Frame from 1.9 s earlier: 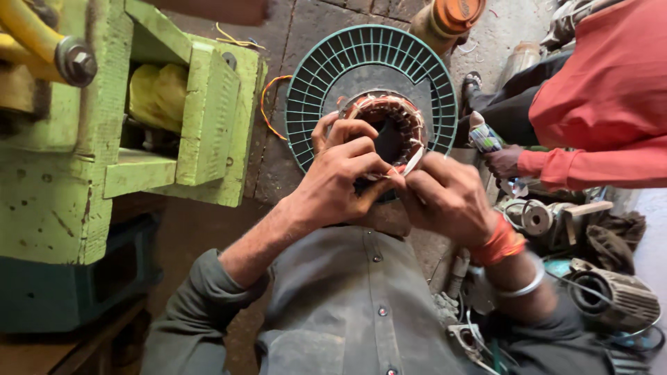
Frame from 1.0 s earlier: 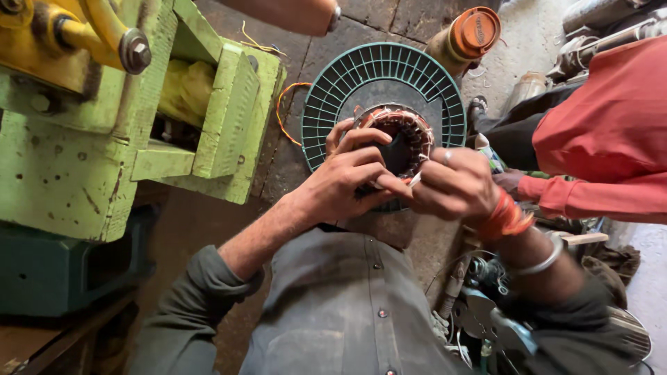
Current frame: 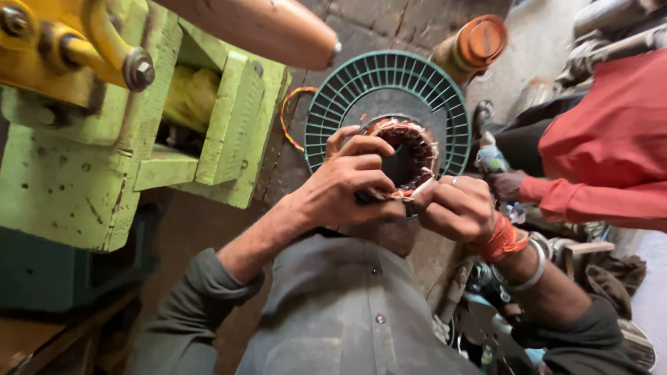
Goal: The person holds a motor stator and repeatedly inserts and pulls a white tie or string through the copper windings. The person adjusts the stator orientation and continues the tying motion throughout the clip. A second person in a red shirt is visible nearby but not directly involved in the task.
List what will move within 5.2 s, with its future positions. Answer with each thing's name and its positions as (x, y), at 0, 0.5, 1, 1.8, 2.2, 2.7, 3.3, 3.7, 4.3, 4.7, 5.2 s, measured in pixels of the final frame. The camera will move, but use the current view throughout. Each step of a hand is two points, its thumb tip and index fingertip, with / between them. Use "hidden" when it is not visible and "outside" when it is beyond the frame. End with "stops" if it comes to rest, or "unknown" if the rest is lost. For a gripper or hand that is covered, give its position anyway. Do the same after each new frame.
white binding string: (406, 198) (402, 193) (434, 203) (419, 197) (405, 196) (411, 216) (412, 218) (409, 214) (430, 194) (418, 188) (403, 192)
copper wire lacing needle: hidden hidden (448, 214) (451, 240) (431, 217) (448, 175) (423, 169) hidden hidden hidden (407, 217)
left hand: (400, 210)/(392, 193) (398, 207)/(391, 196) (407, 223)/(408, 187) (431, 248)/(429, 237) (408, 234)/(408, 229) (392, 222)/(409, 203) (382, 212)/(396, 202) (379, 211)/(395, 201) (407, 205)/(412, 194) (409, 198)/(408, 191) (414, 173)/(408, 157)
right hand: (422, 196)/(437, 208) (405, 189)/(407, 174) (410, 208)/(449, 215) (470, 241)/(471, 239) (587, 207)/(562, 221) (457, 199)/(460, 195) (448, 179)/(453, 177) (432, 168)/(439, 158) (454, 191)/(456, 174) (396, 210)/(409, 210) (419, 250)/(430, 252)

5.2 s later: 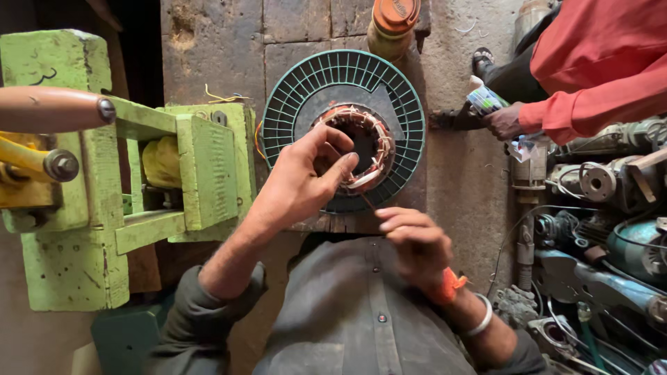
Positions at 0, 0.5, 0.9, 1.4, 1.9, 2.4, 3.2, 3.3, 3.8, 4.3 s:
white binding string: (352, 182) (372, 198) (370, 193) (368, 193) (369, 194) (373, 192) (374, 193) (372, 194) (347, 216) (352, 208)
copper wire lacing needle: (370, 204) (396, 218) (393, 206) (387, 196) (384, 201) (366, 168) (353, 178) (357, 179) (379, 185) (401, 192)
left hand: (353, 162)/(347, 149) (362, 194)/(360, 175) (354, 190)/(356, 177) (350, 178)/(348, 174) (349, 183)/(350, 175) (350, 187)/(351, 181) (349, 189)/(346, 172) (351, 187)/(344, 166) (348, 189)/(347, 182) (342, 193)/(355, 173)
right hand: (392, 233)/(401, 232) (438, 216)/(436, 212) (441, 198)/(436, 186) (423, 177)/(420, 160) (394, 168)/(384, 163) (387, 163)/(377, 156) (363, 172)/(347, 165) (354, 177)/(346, 163) (358, 206)/(360, 200) (416, 210)/(427, 224)

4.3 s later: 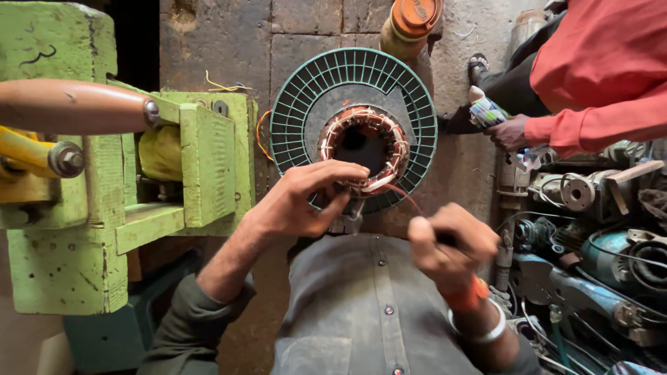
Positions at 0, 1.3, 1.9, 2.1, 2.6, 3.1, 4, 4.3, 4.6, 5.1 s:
motor stator with copper windings: (363, 149) (345, 144) (352, 145) (353, 144) (348, 139) (336, 133) (336, 131) (350, 136) (351, 141) (357, 145)
white binding string: (354, 211) (366, 173) (354, 186) (362, 191) (353, 179) hidden hidden (352, 191) (360, 187) (365, 189)
copper wire lacing needle: (404, 196) hidden (370, 196) (393, 186) (380, 192) hidden hidden (368, 164) (370, 177) (373, 196)
left hand: (344, 196)/(359, 176) (340, 189)/(344, 175) (350, 195)/(355, 175) (361, 213)/(357, 172) (351, 187)/(352, 171) (324, 184)/(334, 181) (334, 182)/(334, 171) (348, 178)/(344, 168) (349, 188)/(350, 178) (339, 197)/(360, 180)
right hand: (420, 215)/(430, 229) (353, 196)/(362, 180) (376, 203)/(381, 200) (376, 173)/(374, 165) (395, 210)/(397, 205) (357, 186)/(358, 176) (357, 182)/(361, 173) (363, 178)/(369, 169) (367, 171)/(373, 165) (377, 205)/(384, 207)

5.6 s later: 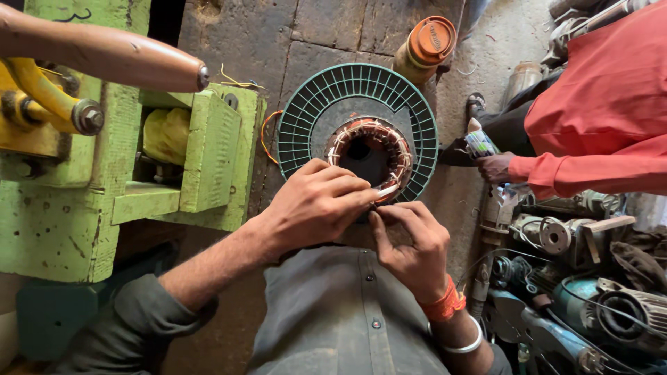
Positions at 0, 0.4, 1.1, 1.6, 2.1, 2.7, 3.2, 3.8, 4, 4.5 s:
white binding string: (374, 203) (372, 200) (371, 202) (361, 197) (376, 201) (378, 197) (387, 211) (387, 210) (385, 203) (376, 200)
copper wire lacing needle: (375, 208) (373, 210) hidden hidden hidden (390, 206) (391, 207) (391, 209) (391, 210) (414, 189)
left hand: (360, 210)/(373, 195) (355, 215)/(362, 193) (365, 219)/(363, 198) (369, 228)/(366, 218) (362, 201)/(370, 191) (367, 201)/(377, 193) (368, 207)/(369, 202) (371, 205)/(379, 193) (374, 209)/(379, 196) (378, 209)/(372, 190)
right hand: (375, 214)/(382, 207) (375, 218)/(382, 210) (384, 210)/(388, 196) (378, 222)/(368, 201) (384, 205)/(381, 191) (388, 208)/(396, 202) (381, 209)/(387, 210) (380, 206)/(390, 207) (389, 210)/(397, 204) (387, 215)/(389, 196)

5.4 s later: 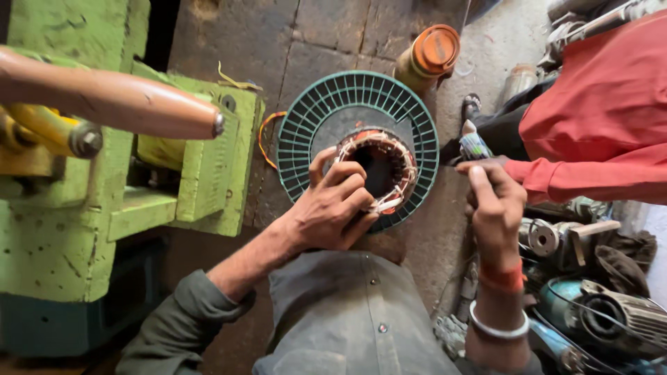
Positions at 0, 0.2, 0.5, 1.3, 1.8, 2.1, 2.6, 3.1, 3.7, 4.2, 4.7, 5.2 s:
white binding string: (384, 205) (379, 208) (375, 203) (372, 202) (368, 203) (366, 204) (377, 205) (375, 207) (380, 204) (378, 201) (383, 202) (367, 208)
copper wire lacing needle: (454, 160) (432, 139) (392, 100) stops
left hand: (377, 218)/(369, 207) (381, 223)/(369, 207) (377, 216)/(368, 206) (376, 216)/(366, 199) (372, 213)/(363, 195) (377, 211)/(363, 199) (377, 214)/(368, 203) (383, 214)/(374, 203) (388, 211)/(376, 201) (378, 209)/(376, 195) (379, 219)/(376, 196) (372, 212)/(374, 185)
right hand: (478, 171)/(464, 172) (426, 109)/(417, 107) (407, 121)/(412, 102) (399, 221)/(399, 205) (381, 202)/(374, 205) (385, 205)/(383, 202) (396, 219)/(392, 212) (394, 206)/(391, 205) (397, 203)/(393, 195) (388, 211)/(383, 194) (395, 224)/(399, 196) (381, 225)/(384, 217)

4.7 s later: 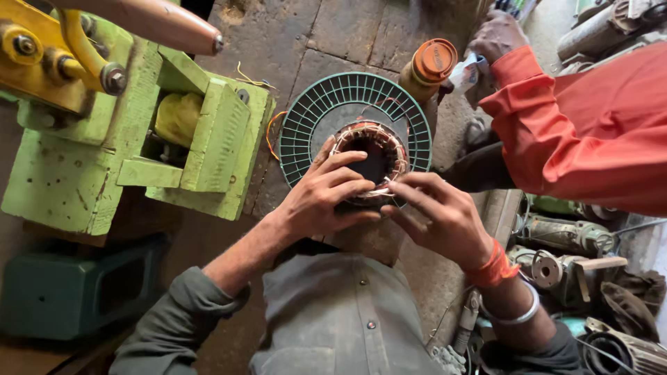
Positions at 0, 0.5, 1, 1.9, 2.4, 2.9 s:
motor stator with copper windings: (368, 160) (363, 159) (365, 154) (358, 146) (374, 145) (361, 147)
white binding string: (377, 192) (361, 195) (358, 192) hidden hidden hidden
left hand: (373, 210)/(371, 187) (366, 203)/(370, 176) (363, 199)/(359, 189) (359, 193)/(361, 181) (368, 189)/(372, 188) unknown
right hand: (387, 213)/(392, 184) (372, 209)/(376, 202) (368, 174)/(372, 185) (377, 198)/(378, 197) (373, 170)/(383, 164) (387, 183)/(389, 181)

